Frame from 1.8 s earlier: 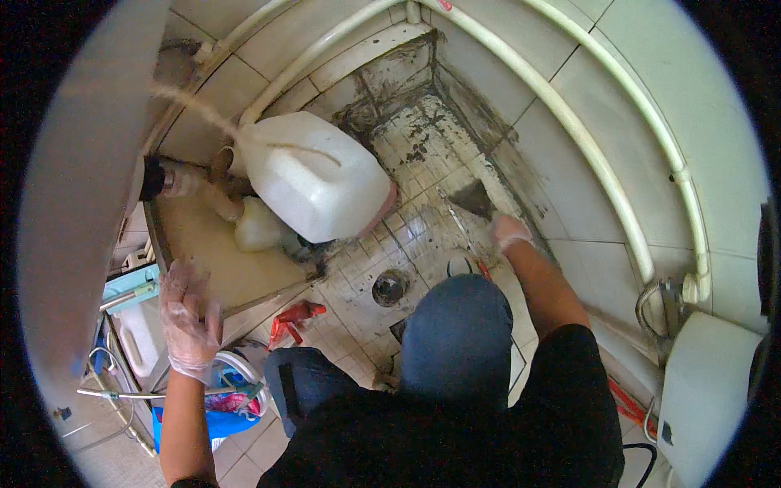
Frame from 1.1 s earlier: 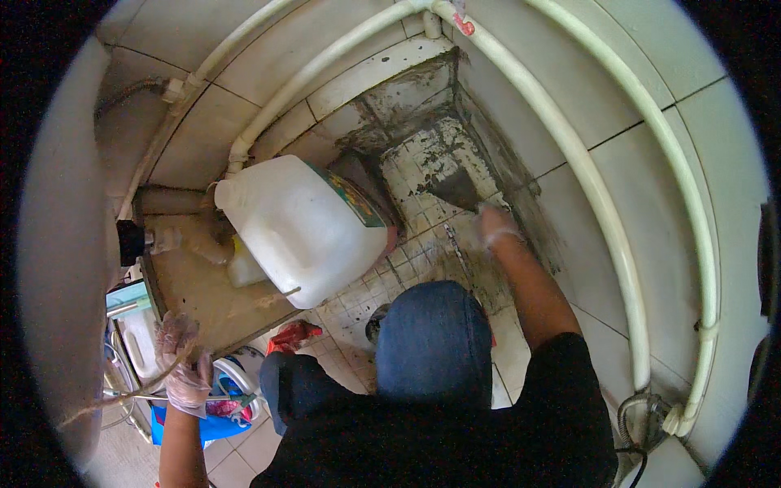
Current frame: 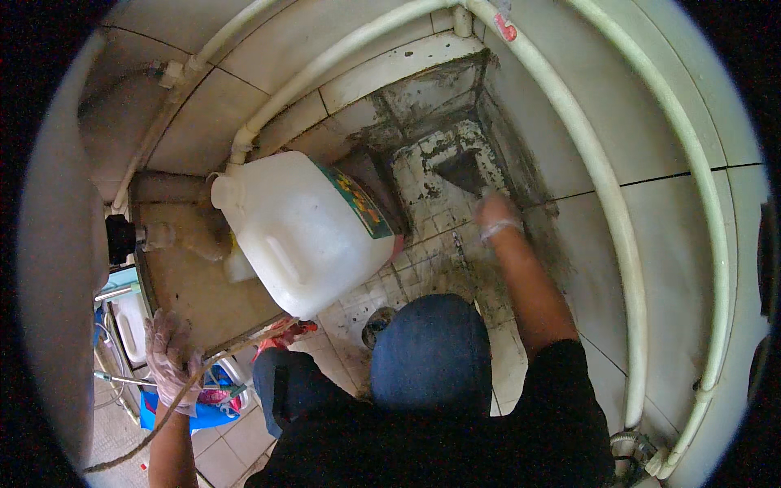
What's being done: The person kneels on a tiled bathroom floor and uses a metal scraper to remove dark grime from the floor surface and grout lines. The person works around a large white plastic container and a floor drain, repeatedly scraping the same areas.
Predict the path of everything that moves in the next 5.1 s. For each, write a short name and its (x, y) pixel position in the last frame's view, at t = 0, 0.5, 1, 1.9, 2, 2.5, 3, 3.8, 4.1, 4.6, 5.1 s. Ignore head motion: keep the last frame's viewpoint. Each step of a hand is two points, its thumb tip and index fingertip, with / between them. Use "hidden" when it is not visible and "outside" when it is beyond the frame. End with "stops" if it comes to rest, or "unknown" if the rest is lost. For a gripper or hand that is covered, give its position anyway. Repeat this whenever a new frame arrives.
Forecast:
metal scraper: (464, 174) (445, 159) (446, 166) (445, 182) (434, 166) (464, 210) (472, 223) (476, 252) (479, 251) (471, 254) (483, 289)
left hand: (192, 351)/(184, 327) (189, 338)/(184, 313) (182, 341)/(177, 317) (185, 337)/(180, 313) (187, 341)/(180, 317) (198, 331)/(193, 311) (210, 345)/(203, 325) (210, 349)/(201, 328) (202, 358)/(193, 336) (198, 359)/(189, 338) (201, 399)/(191, 376)
right hand: (477, 204)/(484, 201) (464, 170)/(467, 170) (467, 186)/(472, 180) (455, 206)/(466, 204) (448, 188)/(457, 188) (480, 234)/(488, 234) (486, 252)/(492, 247) (479, 284)/(491, 280) (483, 294)/(498, 286) (480, 286)/(488, 278) (471, 324)/(483, 325)

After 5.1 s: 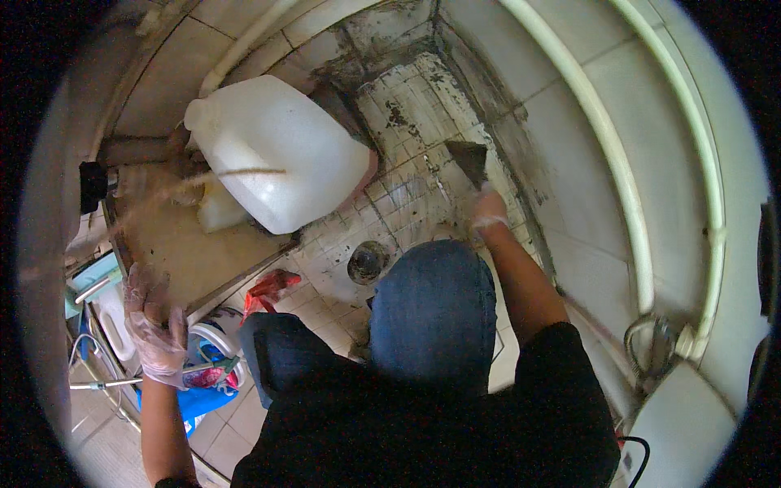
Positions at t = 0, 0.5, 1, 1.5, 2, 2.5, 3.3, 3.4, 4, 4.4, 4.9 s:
metal scraper: (471, 162) (506, 275) (487, 324) (493, 262) (533, 330) (543, 301) (538, 263) (541, 264) (529, 308) (547, 279) (555, 280)
left hand: (171, 309)/(158, 276) (184, 399)/(172, 385) (191, 438)/(181, 433) (196, 423)/(200, 409) (195, 428)/(197, 415) (233, 432)/(240, 415) (216, 423)/(220, 406) (209, 424)/(211, 406) (205, 451)/(203, 440) (211, 438)/(209, 424) (197, 430)/(195, 416)
right hand: (466, 199)/(477, 203) (489, 307)/(499, 305) (488, 350)/(493, 344) (517, 272)/(519, 264) (545, 346)/(545, 340) (535, 326)/(535, 325) (504, 273)/(504, 270) (500, 279)/(501, 275) (499, 324)/(500, 321) (511, 289)/(514, 285) (570, 275)/(562, 275)

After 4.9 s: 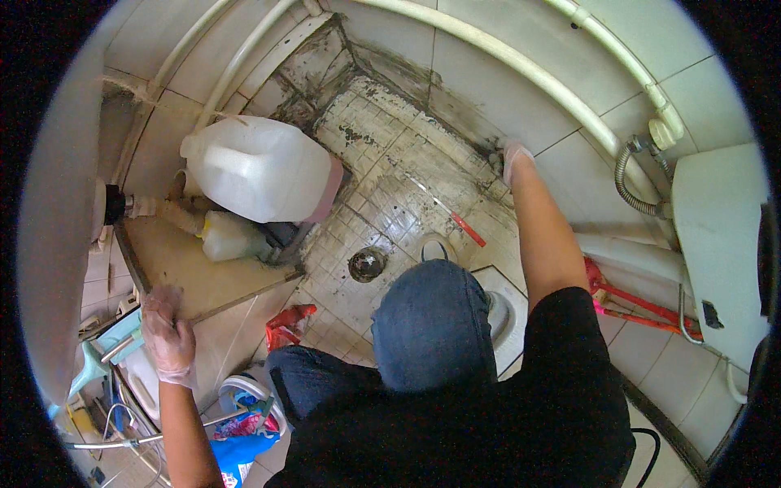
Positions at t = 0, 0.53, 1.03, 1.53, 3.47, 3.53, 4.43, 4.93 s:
metal scraper: (497, 160) (499, 197) (492, 169) (481, 157) (500, 186) (513, 194) (563, 225) (569, 227)
left hand: (173, 323)/(172, 294) (173, 315)/(173, 285) (181, 312)/(181, 282) (188, 282)/(190, 254) (181, 323)/(182, 295) (188, 324)/(190, 296) (247, 301)/(251, 279) (217, 328)/(217, 306)
right hand: (504, 146)/(502, 155) (494, 191)/(494, 193) (479, 184)/(479, 187) (452, 178)/(456, 181) (490, 214)/(492, 212) (498, 228)/(502, 226) (542, 243)/(544, 248) (558, 255)/(558, 253)

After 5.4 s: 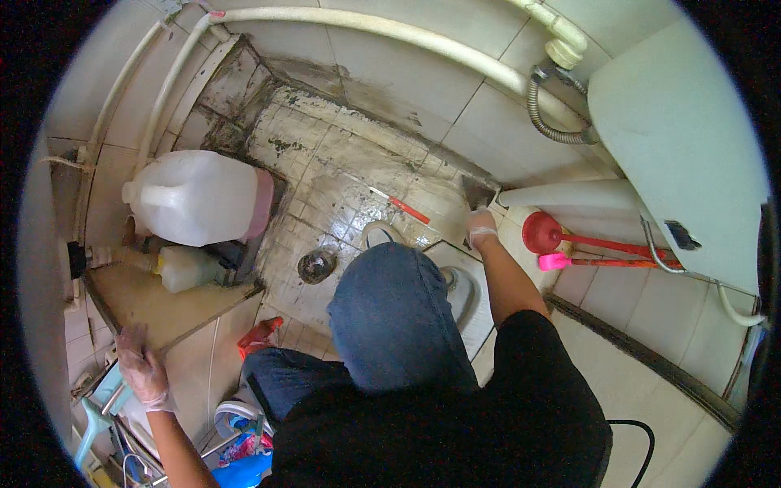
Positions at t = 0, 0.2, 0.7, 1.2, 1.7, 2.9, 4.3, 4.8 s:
metal scraper: (477, 195) (477, 185) (474, 174) (471, 195) (479, 186) (475, 191) (474, 173) (473, 181)
left hand: (143, 353)/(139, 330) (143, 351)/(140, 327) (149, 327)/(148, 303) (143, 358)/(137, 334) (146, 344)/(146, 324) (139, 350)/(137, 329) (156, 310)/(155, 288) (139, 340)/(137, 316)
right hand: (469, 222)/(470, 221) (464, 210)/(470, 211) (466, 205)/(467, 202) (469, 223)/(471, 219) (453, 207)/(467, 211) (458, 218)/(467, 219) (455, 195)/(462, 194) (475, 222)/(478, 214)

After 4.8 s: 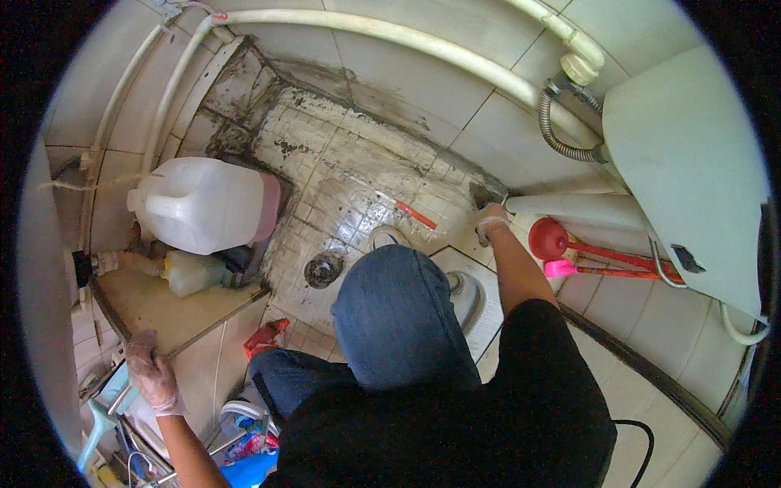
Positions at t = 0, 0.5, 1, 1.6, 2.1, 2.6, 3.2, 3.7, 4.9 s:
metal scraper: (484, 198) (482, 195) (472, 204) (447, 177) (439, 189) (412, 168) (404, 179) (483, 204) (392, 188)
left hand: (152, 360)/(148, 336) (154, 356)/(151, 334) (149, 354)/(147, 334) (151, 345)/(148, 325) (142, 363)/(138, 342) (142, 357)/(138, 337) (137, 351)/(133, 333) (156, 362)/(154, 344) (154, 354)/(152, 336)
right hand: (484, 239)/(487, 231) (476, 213)/(480, 209) (474, 227)/(477, 222) (434, 201)/(441, 197) (442, 209)/(446, 204) (401, 189)/(406, 188) (405, 201)/(409, 199) (461, 227)/(475, 223) (393, 195)/(395, 196)

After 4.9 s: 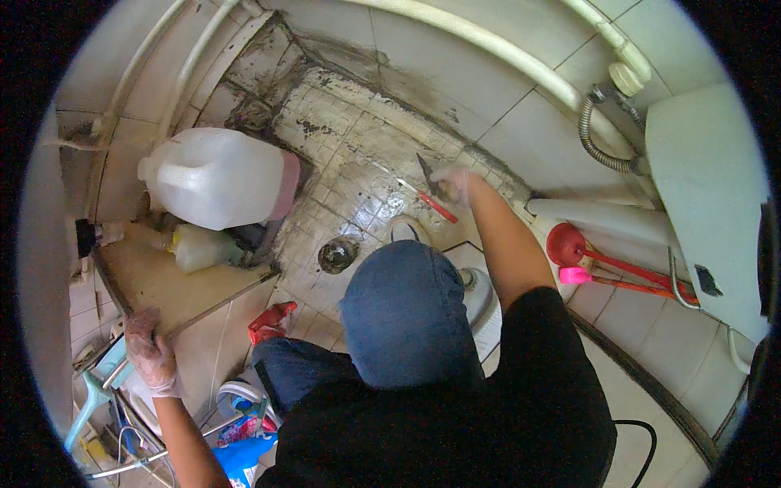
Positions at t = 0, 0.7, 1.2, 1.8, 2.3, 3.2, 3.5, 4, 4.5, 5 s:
metal scraper: (428, 174) (508, 183) (513, 202) (523, 200) (517, 198) (513, 206) (518, 207) (505, 212) (532, 213) (523, 203)
right hand: (429, 181)/(430, 183) (496, 181)/(503, 185) (497, 225)/(511, 222) (514, 225)/(519, 224) (508, 222)/(517, 221) (503, 231)/(509, 232) (507, 233)/(512, 232) (500, 223)/(505, 221) (519, 233)/(527, 232) (503, 223)/(513, 227)

